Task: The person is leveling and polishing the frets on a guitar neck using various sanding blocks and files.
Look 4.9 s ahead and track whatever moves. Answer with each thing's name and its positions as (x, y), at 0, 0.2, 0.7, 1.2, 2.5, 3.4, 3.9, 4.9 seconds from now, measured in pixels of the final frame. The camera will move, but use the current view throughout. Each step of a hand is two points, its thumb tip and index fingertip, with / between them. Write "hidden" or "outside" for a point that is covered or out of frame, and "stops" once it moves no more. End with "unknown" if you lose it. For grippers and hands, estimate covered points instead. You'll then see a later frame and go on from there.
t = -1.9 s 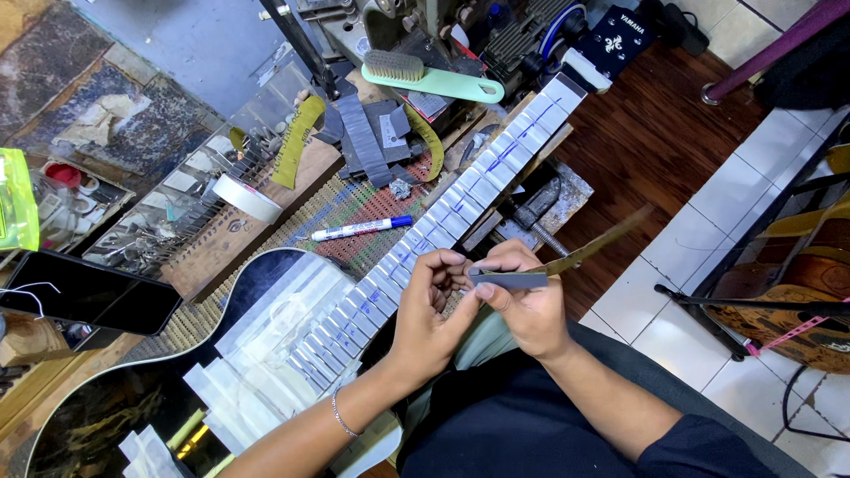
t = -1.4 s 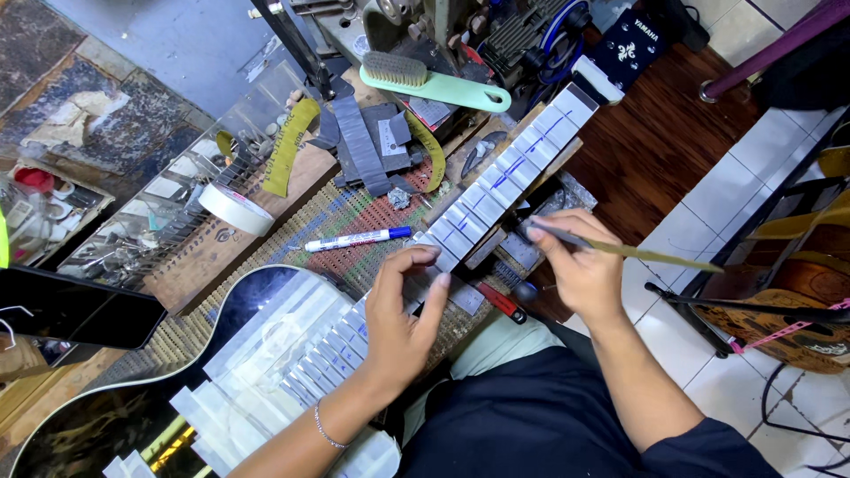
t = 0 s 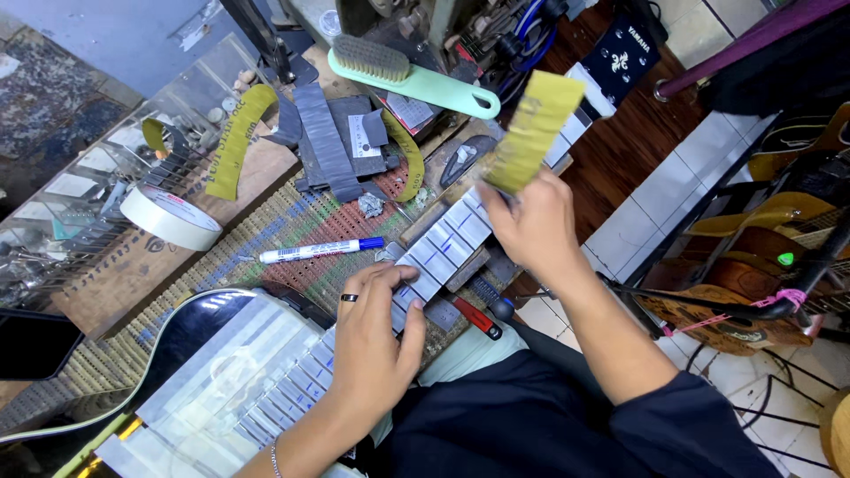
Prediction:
yellow-backed grey sandpaper strip: (526, 143) (569, 230) (535, 233) (530, 221) (561, 213) (533, 153) (539, 185) (553, 233)
right hand: (482, 187)/(495, 194) (508, 215)/(512, 224) (506, 214)/(513, 215) (504, 208)/(520, 234) (505, 217)/(514, 219) (490, 200)/(500, 202) (499, 211)/(514, 228) (503, 221)/(512, 226)

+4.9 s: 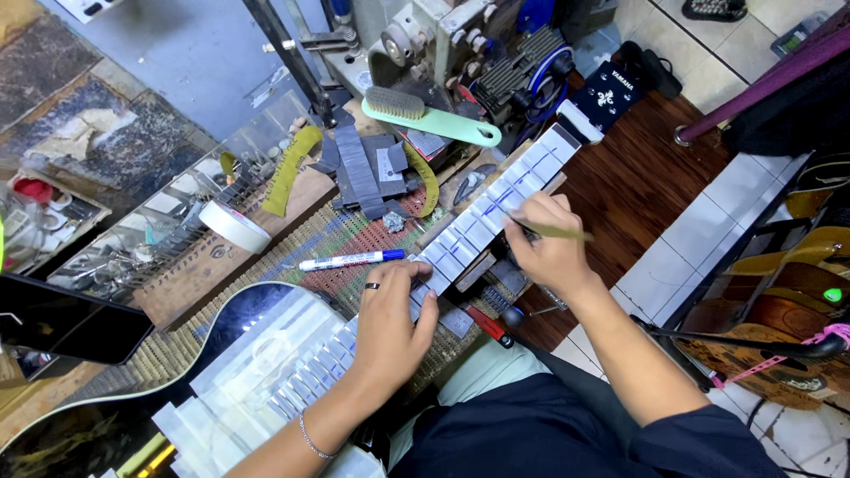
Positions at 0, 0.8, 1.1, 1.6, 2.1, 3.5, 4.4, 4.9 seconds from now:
yellow-backed grey sandpaper strip: (547, 230) (508, 167) (526, 207) (507, 183) (483, 158) (564, 179) (561, 181) (544, 173)
right hand: (503, 221)/(511, 226) (482, 194)/(493, 200) (498, 212)/(509, 214) (486, 202)/(506, 206) (476, 190)/(479, 184) (505, 202)/(529, 245) (501, 208)/(514, 218) (487, 203)/(513, 237)

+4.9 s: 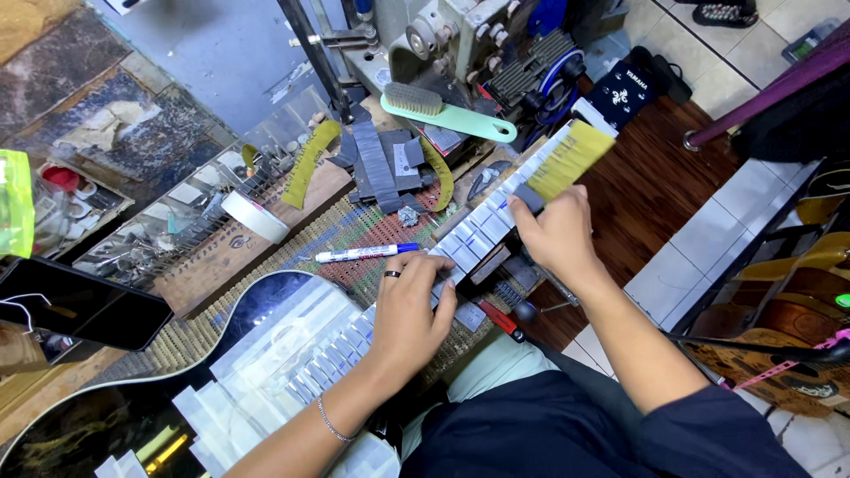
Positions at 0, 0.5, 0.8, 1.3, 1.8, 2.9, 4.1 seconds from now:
yellow-backed grey sandpaper strip: (560, 169) (560, 162) (576, 189) (576, 195) (587, 192) (548, 167) (578, 196)
right hand: (503, 198)/(528, 232) (508, 194)/(533, 229) (521, 206)/(545, 229) (526, 214)/(540, 225) (527, 208)/(540, 218) (502, 188)/(519, 202) (525, 211)/(539, 218)

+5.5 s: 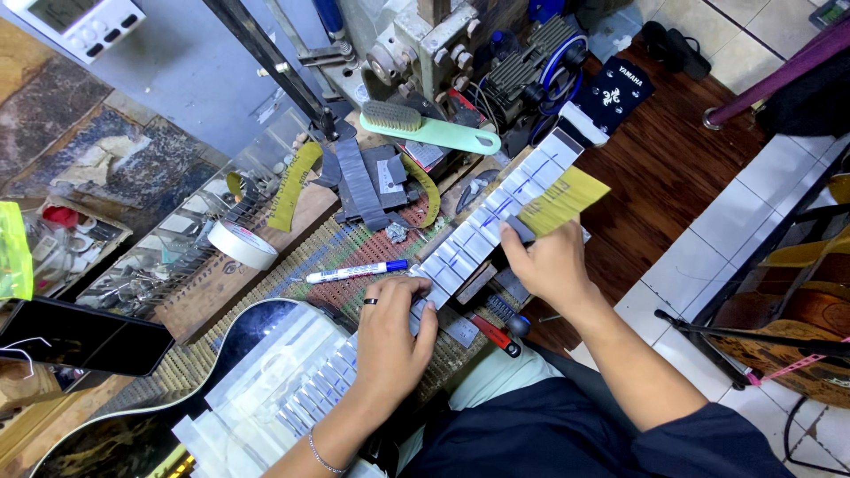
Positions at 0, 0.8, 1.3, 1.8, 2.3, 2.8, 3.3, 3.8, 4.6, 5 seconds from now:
yellow-backed grey sandpaper strip: (556, 204) (549, 205) (570, 222) (583, 237) (526, 272) (502, 219) (505, 226) (506, 229) (471, 178) (479, 197)
left hand: (429, 306)/(428, 289) (426, 308)/(427, 292) (426, 307)/(427, 291) (428, 307)/(429, 291) (429, 306)/(428, 290) (428, 308)/(430, 291) (427, 309)/(429, 292) (428, 313)/(427, 291) (423, 325)/(425, 265) (419, 319)/(424, 266)
right hand: (504, 228)/(511, 227) (497, 224)/(515, 229) (512, 235)/(524, 236) (527, 249)/(530, 248) (513, 231)/(515, 231) (506, 219)/(509, 226) (512, 224)/(515, 233) (513, 229)/(518, 232) (490, 203)/(494, 208) (491, 208)/(498, 209)

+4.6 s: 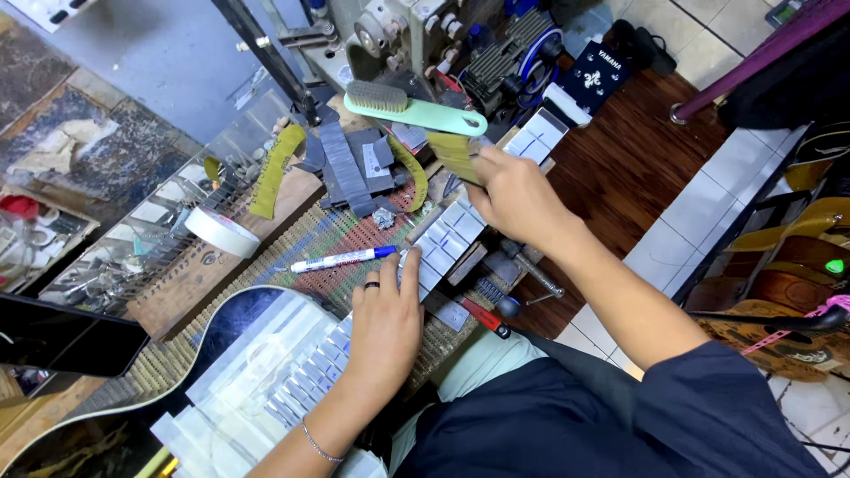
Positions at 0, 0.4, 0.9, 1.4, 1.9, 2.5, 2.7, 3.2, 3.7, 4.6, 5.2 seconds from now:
yellow-backed grey sandpaper strip: (456, 158) (465, 177) (463, 182) (469, 198) (457, 188) (461, 161) (501, 224) (494, 223) (490, 221) (537, 231) (488, 212)
left hand: (412, 309)/(413, 247) (408, 303)/(412, 248) (407, 300)/(410, 247) (409, 299)/(411, 247) (412, 305)/(413, 247) (415, 306)/(414, 248) (413, 305)/(413, 247) (413, 305)/(413, 248) (415, 306)/(414, 247) (414, 306)/(413, 247) (407, 292)/(414, 246)
right hand: (475, 183)/(480, 188) (477, 188)/(484, 189) (479, 188)/(485, 191) (486, 199)/(490, 198) (484, 189)/(486, 188) (473, 181)/(479, 191) (508, 211)/(513, 218) (516, 219)/(513, 217) (514, 213)/(508, 211) (497, 209)/(501, 209) (499, 207)/(492, 204)

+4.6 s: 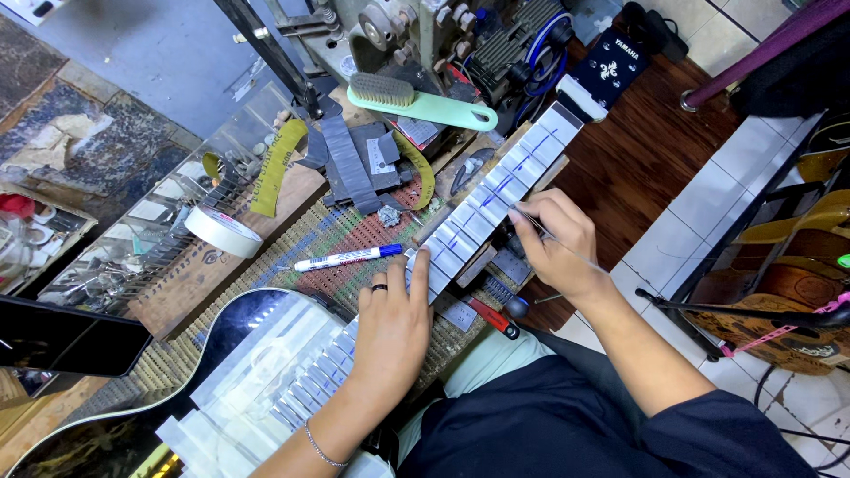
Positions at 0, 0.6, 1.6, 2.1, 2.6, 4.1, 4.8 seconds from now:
yellow-backed grey sandpaper strip: (551, 236) (500, 215) (453, 149) (470, 156) (574, 237) (585, 227) (595, 221)
right hand: (510, 212)/(514, 212) (511, 209)/(505, 206) (472, 180)/(484, 185) (473, 178)/(483, 191) (501, 250)/(505, 256) (518, 242)/(520, 242) (526, 238)/(527, 248)

